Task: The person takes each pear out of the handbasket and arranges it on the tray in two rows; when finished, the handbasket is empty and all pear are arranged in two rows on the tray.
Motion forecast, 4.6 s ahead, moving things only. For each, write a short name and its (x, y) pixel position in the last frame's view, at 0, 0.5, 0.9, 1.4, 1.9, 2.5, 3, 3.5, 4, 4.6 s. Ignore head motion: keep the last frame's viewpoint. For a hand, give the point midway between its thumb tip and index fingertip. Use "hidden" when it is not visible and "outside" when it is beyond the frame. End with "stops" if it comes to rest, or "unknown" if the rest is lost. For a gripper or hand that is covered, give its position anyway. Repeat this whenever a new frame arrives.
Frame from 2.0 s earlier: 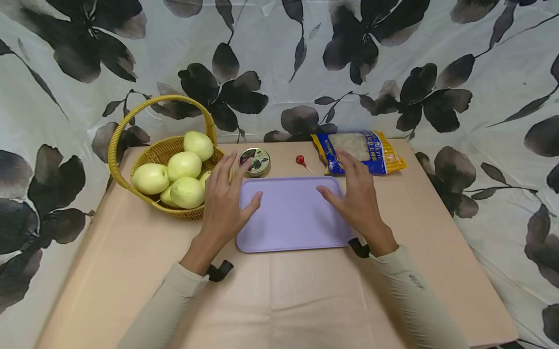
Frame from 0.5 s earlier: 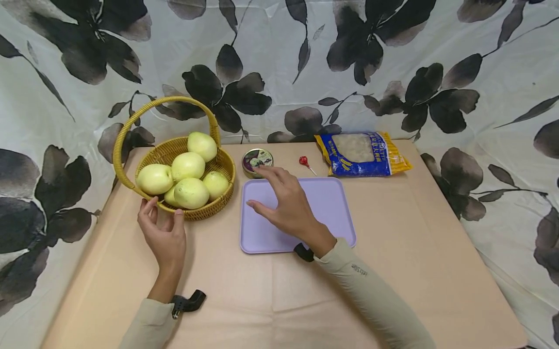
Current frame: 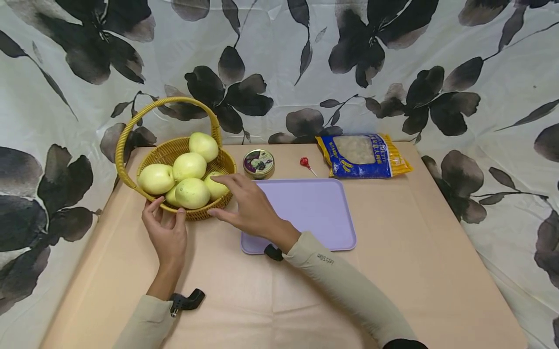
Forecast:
pale green pear: (193, 193) (192, 193) (195, 193) (222, 181) (250, 183) (253, 185) stops
right hand: (207, 195) (185, 194) (188, 192) (217, 180) (247, 182) (253, 184) (234, 176) (208, 175) (188, 172) (182, 172)

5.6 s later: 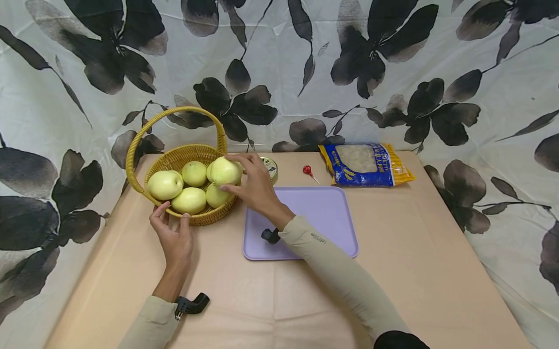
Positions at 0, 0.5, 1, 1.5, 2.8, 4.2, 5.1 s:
pale green pear: (225, 173) (254, 171) (277, 176) (284, 189) (281, 195) stops
right hand: (220, 172) (248, 172) (273, 176) (282, 189) (250, 181) (207, 191) (206, 188)

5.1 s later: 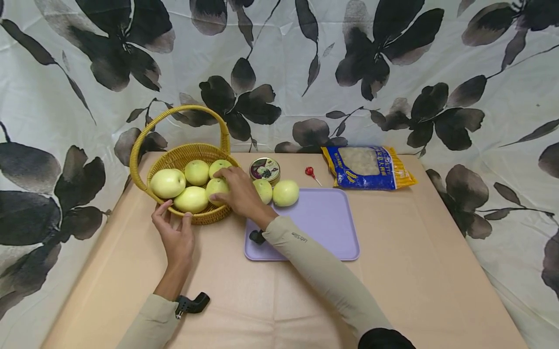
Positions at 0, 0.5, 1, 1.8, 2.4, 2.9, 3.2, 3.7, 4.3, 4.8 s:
pale green pear: (218, 191) (218, 187) (228, 184) (266, 178) (303, 178) (317, 184) (316, 190) stops
right hand: (209, 187) (209, 181) (217, 179) (257, 172) (296, 170) (311, 176) (311, 183) (311, 187) (301, 180) (274, 178)

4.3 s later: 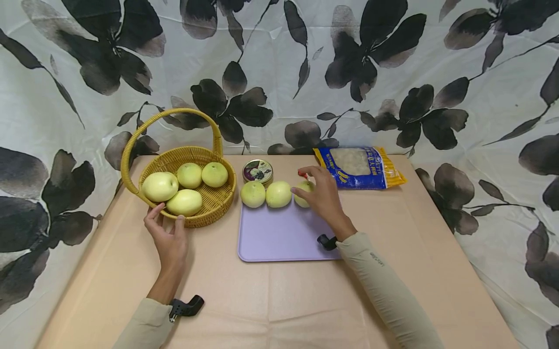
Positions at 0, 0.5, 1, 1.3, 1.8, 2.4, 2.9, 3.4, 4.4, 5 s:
pale green oblong pear: (160, 186) (160, 186) (160, 186) (160, 186) (160, 186) (160, 186) (160, 186) (160, 187) (171, 180) (193, 177)
right hand: (293, 181) (266, 179) (238, 184) (224, 188) (204, 187) (178, 183) (162, 182) (154, 183) (167, 178) (192, 176)

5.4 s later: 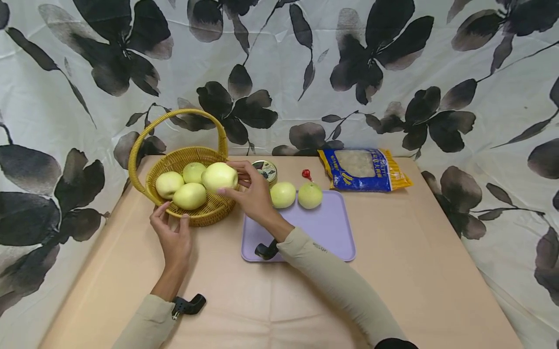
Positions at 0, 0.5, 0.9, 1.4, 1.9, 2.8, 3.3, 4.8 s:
pale green oblong pear: (219, 178) (248, 177) (269, 175) (297, 173) (324, 177) (335, 193) stops
right hand: (219, 177) (249, 175) (271, 174) (299, 172) (328, 176) (338, 193) (338, 195) (269, 176)

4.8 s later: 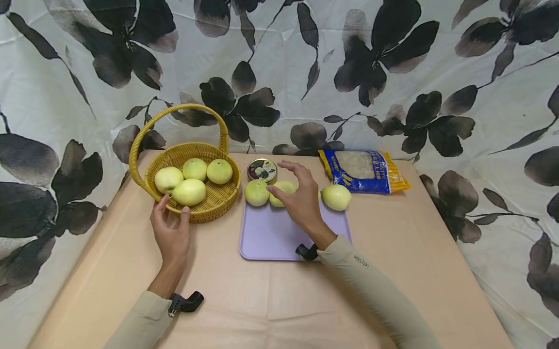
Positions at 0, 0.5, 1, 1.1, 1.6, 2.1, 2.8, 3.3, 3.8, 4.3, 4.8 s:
pale green pear: (219, 172) (219, 172) (219, 172) (219, 172) (216, 171) (214, 175) (214, 186) (215, 181) (226, 184) (245, 199) (259, 215)
right hand: (271, 174) (239, 176) (215, 175) (211, 175) (207, 167) (208, 172) (208, 184) (208, 178) (221, 181) (240, 197) (255, 213)

